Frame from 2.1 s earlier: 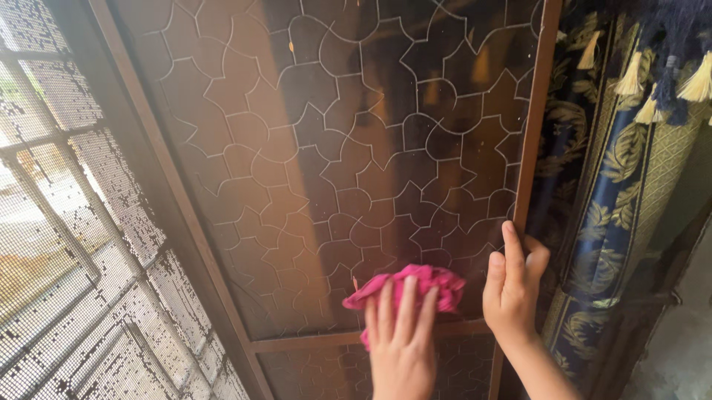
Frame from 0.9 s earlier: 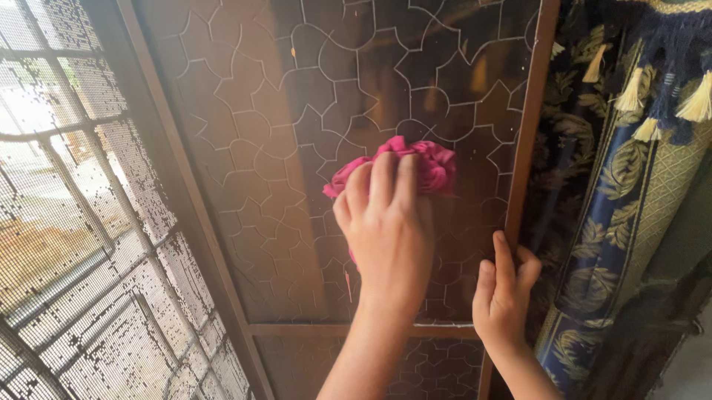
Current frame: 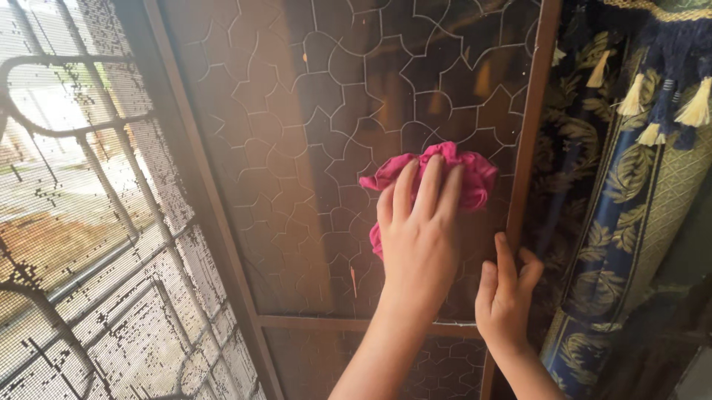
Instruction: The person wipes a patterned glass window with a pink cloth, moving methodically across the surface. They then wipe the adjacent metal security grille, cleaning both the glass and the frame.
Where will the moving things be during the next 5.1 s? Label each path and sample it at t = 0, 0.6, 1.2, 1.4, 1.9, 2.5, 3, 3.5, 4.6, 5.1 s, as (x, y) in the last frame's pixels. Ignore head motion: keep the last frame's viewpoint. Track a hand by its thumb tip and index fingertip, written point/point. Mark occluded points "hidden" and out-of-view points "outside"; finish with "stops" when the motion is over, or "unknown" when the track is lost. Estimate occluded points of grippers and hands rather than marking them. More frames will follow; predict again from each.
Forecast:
pink cloth: (432, 183) (436, 204) (450, 176) (444, 257) (447, 243) (399, 264) (343, 303) (481, 283) (501, 364) (523, 265)
brown-framed patterned glass window panel: (358, 191) (357, 195) (347, 194) (344, 197) (343, 196) (338, 202) (339, 212) (369, 213) stops
left hand: (446, 213)/(449, 165) (454, 233)/(451, 185) (468, 212)/(477, 158) (459, 286)/(471, 243) (462, 274)/(474, 231) (417, 295)/(418, 256) (374, 324)/(358, 295) (476, 297)/(469, 270) (463, 326)/(434, 285) (464, 328)/(440, 287)
right hand: (486, 263)/(500, 236) (487, 264)/(506, 235) (494, 269)/(510, 238) (495, 270)/(501, 244) (494, 273)/(498, 241) (488, 275)/(495, 242) (482, 282)/(491, 248) (504, 317)/(515, 275) (504, 361)/(503, 339) (530, 268)/(533, 239)

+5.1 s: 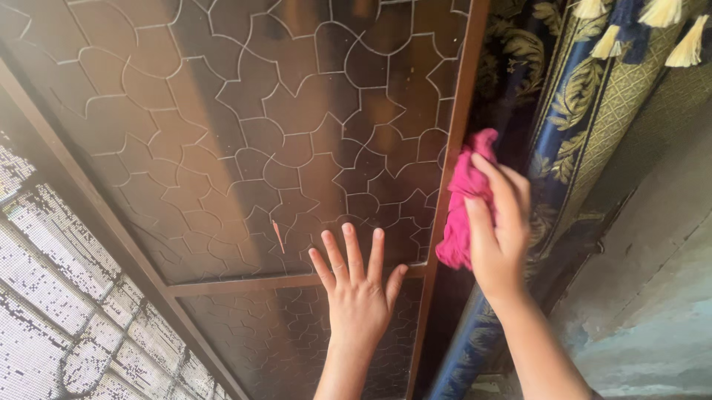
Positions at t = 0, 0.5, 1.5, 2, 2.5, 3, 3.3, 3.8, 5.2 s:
pink cloth: (465, 200) (429, 317) (421, 262) (420, 258) (413, 264) (404, 265) (406, 264) (398, 263) (379, 263)
left hand: (403, 269)/(376, 230) (395, 278)/(377, 239) (329, 297)/(314, 267) (326, 292)/(315, 263) (325, 292)/(315, 262) (323, 291)/(311, 262) (328, 286)/(315, 258) stops
right hand: (471, 202)/(476, 169) (435, 312)/(436, 291) (421, 279)/(418, 256) (419, 276)/(416, 254) (415, 277)/(413, 255) (408, 278)/(402, 256) (405, 276)/(405, 255) (399, 275)/(397, 253) (384, 276)/(377, 253)

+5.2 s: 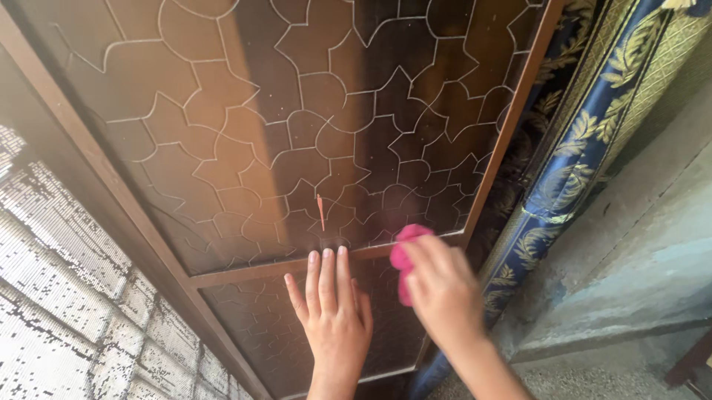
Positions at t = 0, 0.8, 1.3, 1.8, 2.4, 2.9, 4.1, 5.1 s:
pink cloth: (409, 256) (477, 288) (458, 249) (455, 238) (416, 244) (436, 243) (432, 251) (431, 255)
right hand: (416, 270)/(407, 245) (481, 263)/(478, 252) (457, 265)/(457, 232) (452, 253)/(457, 220) (416, 272)/(413, 241) (440, 266)/(438, 240) stops

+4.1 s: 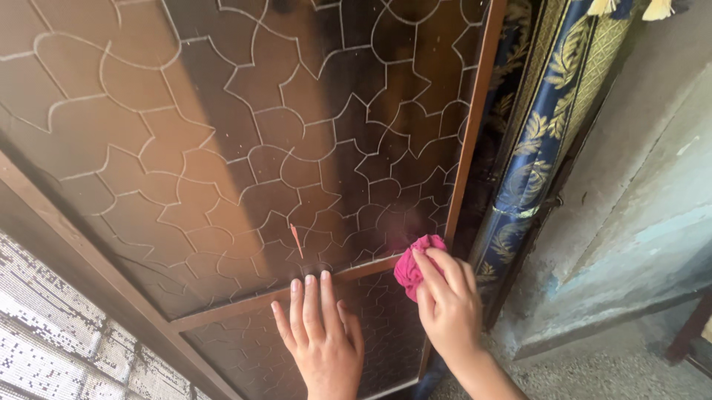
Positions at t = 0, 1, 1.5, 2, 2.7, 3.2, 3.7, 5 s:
pink cloth: (418, 264) (418, 268) (432, 263) (406, 291) (293, 251) (232, 225) (265, 248) (233, 235)
brown-framed patterned glass window panel: (280, 162) (280, 162) (280, 162) (280, 162) (262, 165) (265, 163) (262, 164) (269, 171)
right hand: (426, 278)/(420, 251) (429, 279)/(421, 255) (440, 275)/(430, 251) (427, 292)/(402, 265) (414, 200)/(439, 173) (416, 202)/(441, 176) (418, 202)/(441, 175) (424, 192)/(449, 167)

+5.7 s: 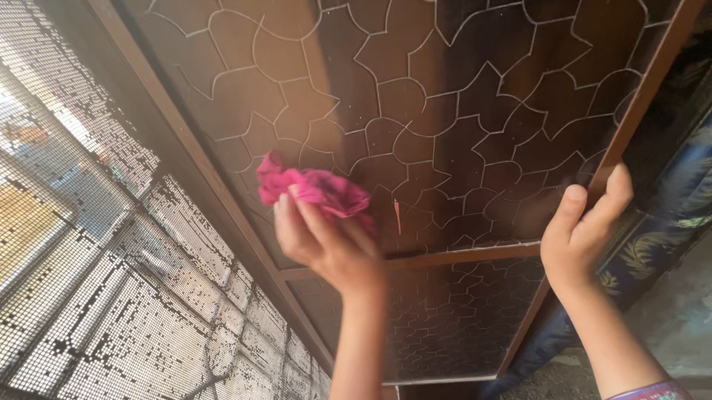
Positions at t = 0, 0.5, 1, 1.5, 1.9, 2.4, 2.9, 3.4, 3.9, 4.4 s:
pink cloth: (316, 194) (288, 194) (357, 198) (411, 194) (369, 162) (275, 196) (332, 193) (407, 217) (420, 185) (289, 191)
brown-framed patterned glass window panel: (394, 140) (394, 136) (394, 136) (387, 140) (392, 137) (387, 129) (394, 124) (391, 121) (394, 132) (390, 134)
left hand: (337, 213)/(305, 195) (331, 210)/(283, 191) (386, 219)/(345, 192) (433, 222)/(410, 187) (404, 199)/(366, 167) (326, 205)/(277, 184) (370, 215)/(322, 190) (425, 243)/(396, 211) (444, 230)/(418, 191) (344, 206)/(282, 199)
right hand: (573, 188)/(613, 166) (578, 192)/(618, 170) (576, 195)/(618, 170) (576, 193)/(619, 168) (576, 195)/(620, 171) (575, 210)/(624, 187) (582, 212)/(631, 189) (582, 215)/(631, 191) (588, 223)/(635, 198) (584, 219)/(635, 197)

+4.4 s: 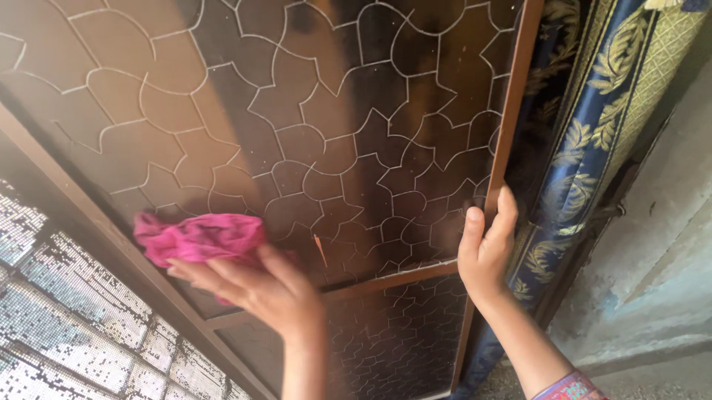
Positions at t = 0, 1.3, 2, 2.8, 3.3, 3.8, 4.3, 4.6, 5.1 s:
pink cloth: (202, 241) (251, 169) (313, 148) (328, 229) (428, 250) (452, 304) (492, 370) outside hidden
brown-framed patterned glass window panel: (300, 169) (292, 147) (292, 142) (283, 147) (287, 142) (328, 171) (285, 194) (130, 288) outside
left hand: (262, 245)/(196, 251) (313, 196)/(250, 176) (357, 186)/(311, 155) (357, 268)/(342, 233) (424, 290)/(421, 256) (437, 318)/(432, 307) (474, 361)/(431, 354) outside unknown
right hand: (472, 214)/(504, 189) (473, 216)/(502, 190) (483, 225)/(504, 193) (484, 228)/(502, 193) (481, 220)/(496, 174) (482, 212)/(491, 157) (477, 307)/(471, 254) outside outside

